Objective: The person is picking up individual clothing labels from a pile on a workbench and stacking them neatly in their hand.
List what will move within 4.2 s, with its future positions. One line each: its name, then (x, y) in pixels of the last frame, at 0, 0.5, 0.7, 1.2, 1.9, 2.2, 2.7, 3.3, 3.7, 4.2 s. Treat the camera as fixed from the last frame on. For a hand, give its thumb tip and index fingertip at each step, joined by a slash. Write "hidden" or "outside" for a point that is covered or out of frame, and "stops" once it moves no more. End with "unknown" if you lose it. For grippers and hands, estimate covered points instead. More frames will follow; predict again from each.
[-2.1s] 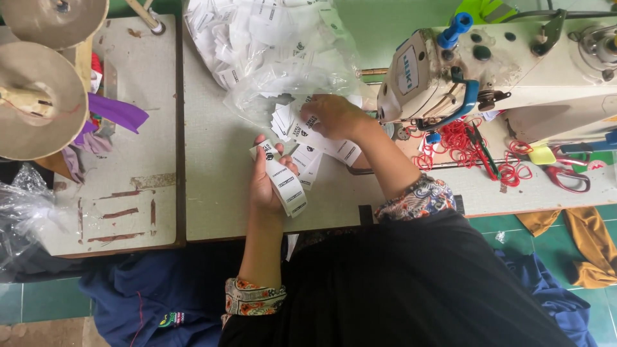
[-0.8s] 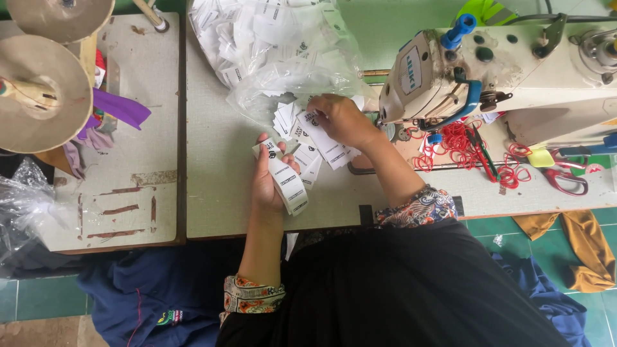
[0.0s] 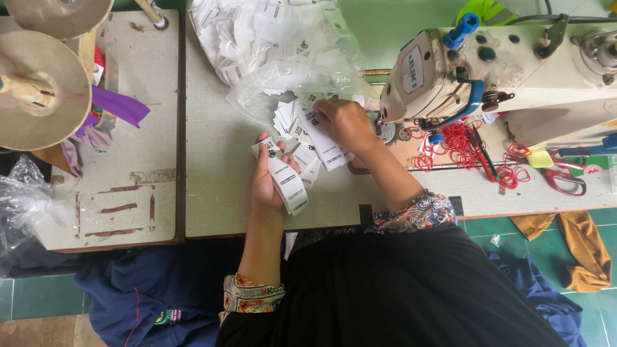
white printed clothing label: (322, 138) (322, 136) (311, 134) (279, 165) hidden hidden hidden hidden hidden hidden
white printed clothing label: hidden hidden hidden hidden (324, 141) (324, 140) (303, 175) hidden hidden hidden
left hand: (261, 146)/(267, 136) (261, 146)/(267, 136) (261, 146)/(266, 136) (248, 145)/(261, 133) (268, 147)/(264, 136) (270, 147)/(266, 135) (252, 145)/(269, 135) (261, 145)/(268, 138) stops
right hand: (321, 116)/(316, 113) (318, 110)/(314, 107) (312, 113)/(310, 110) (278, 142)/(271, 133) (326, 125)/(316, 116) (322, 125)/(317, 119) (296, 147)/(288, 149) (321, 111)/(311, 106) (321, 120)/(312, 108) (318, 122)/(313, 113)

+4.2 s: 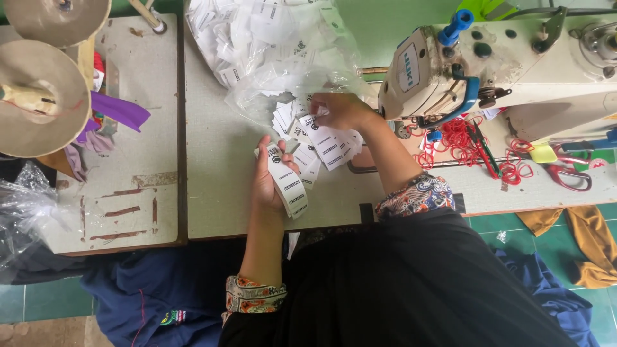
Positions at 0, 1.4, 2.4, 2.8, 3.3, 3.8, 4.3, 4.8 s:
stack of white clothing labels: (285, 182) (273, 171) (276, 169) (277, 169) (277, 170) (277, 169) (278, 171) (287, 176)
white printed clothing label: hidden (318, 137) (314, 132) (310, 129) (311, 127) (310, 122) (304, 117) (284, 167)
left hand: (260, 147)/(268, 138) (233, 148)/(245, 141) (240, 142)/(252, 129) (243, 142)/(254, 129) (244, 142)/(255, 130) (244, 142)/(256, 129) (246, 143)/(256, 130) (253, 137)/(265, 124)
right hand: (316, 123)/(311, 114) (285, 209)/(257, 162) (312, 140)/(327, 133) (315, 135)/(316, 117) (318, 131)/(317, 112) (322, 124)/(314, 105) (316, 124)/(311, 121) (278, 154)/(280, 144)

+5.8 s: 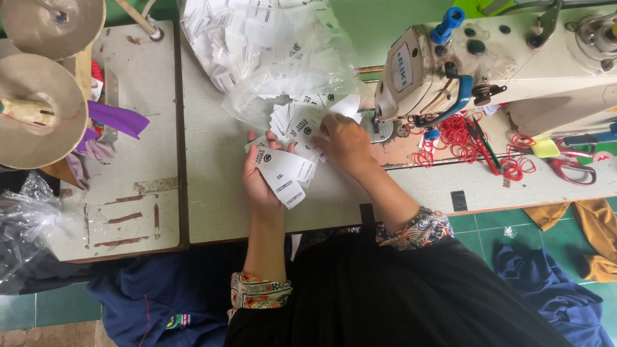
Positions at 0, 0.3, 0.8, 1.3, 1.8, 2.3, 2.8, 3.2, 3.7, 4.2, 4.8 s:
white printed clothing label: (308, 133) (305, 131) (289, 164) (274, 158) hidden hidden hidden hidden hidden hidden hidden
white printed clothing label: hidden hidden hidden (316, 132) (316, 132) (316, 132) (316, 132) (315, 128) (313, 132) (311, 133) (279, 169)
left hand: (253, 146)/(252, 133) (255, 144)/(254, 131) (263, 143)/(253, 132) (237, 148)/(249, 131) (244, 146)/(249, 132) (239, 149)/(247, 137) (245, 145)/(250, 134) (237, 146)/(249, 133) (239, 146)/(251, 132) (240, 147)/(252, 134) (244, 142)/(261, 128)
right hand: (317, 137)/(325, 130) (317, 136)/(322, 131) (288, 167)/(290, 163) (274, 161)/(278, 162) (264, 145)/(274, 147) (291, 182)/(269, 153) (333, 122)/(330, 117) (317, 125)/(306, 110) (317, 130)/(306, 118) (313, 129)/(309, 124) (265, 145)/(260, 139)

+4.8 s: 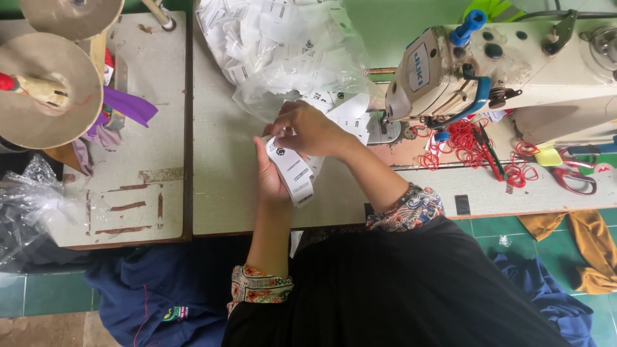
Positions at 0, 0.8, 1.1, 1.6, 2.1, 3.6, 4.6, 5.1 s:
white printed clothing label: hidden (325, 131) (325, 131) (325, 133) (320, 140) (292, 165) hidden hidden
right hand: (277, 138)/(272, 133) (323, 120)/(313, 108) (324, 120)/(316, 109) (319, 112)/(314, 107) (311, 116)/(307, 114) (289, 131)/(292, 132) (321, 108)/(313, 99) (327, 129)/(313, 123)

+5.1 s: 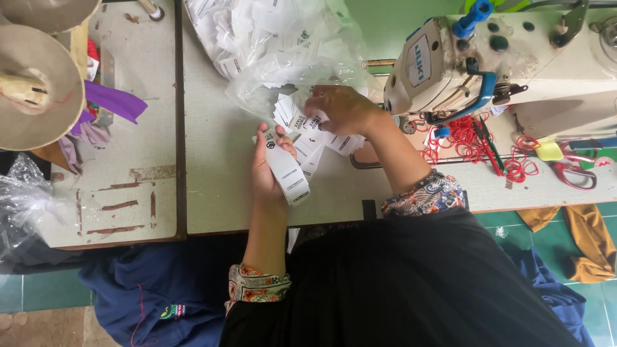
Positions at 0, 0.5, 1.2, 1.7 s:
stack of white clothing labels: (286, 169) (289, 169) (288, 168) (272, 155)
white printed clothing label: (321, 129) (319, 150) (285, 162) hidden
left hand: (258, 135)/(265, 125) (255, 135)/(268, 128) (256, 132)/(262, 124) (240, 139)/(248, 130)
right hand: (323, 126)/(308, 120) (313, 127)/(304, 128) (279, 129)/(276, 108) (281, 178)/(267, 157)

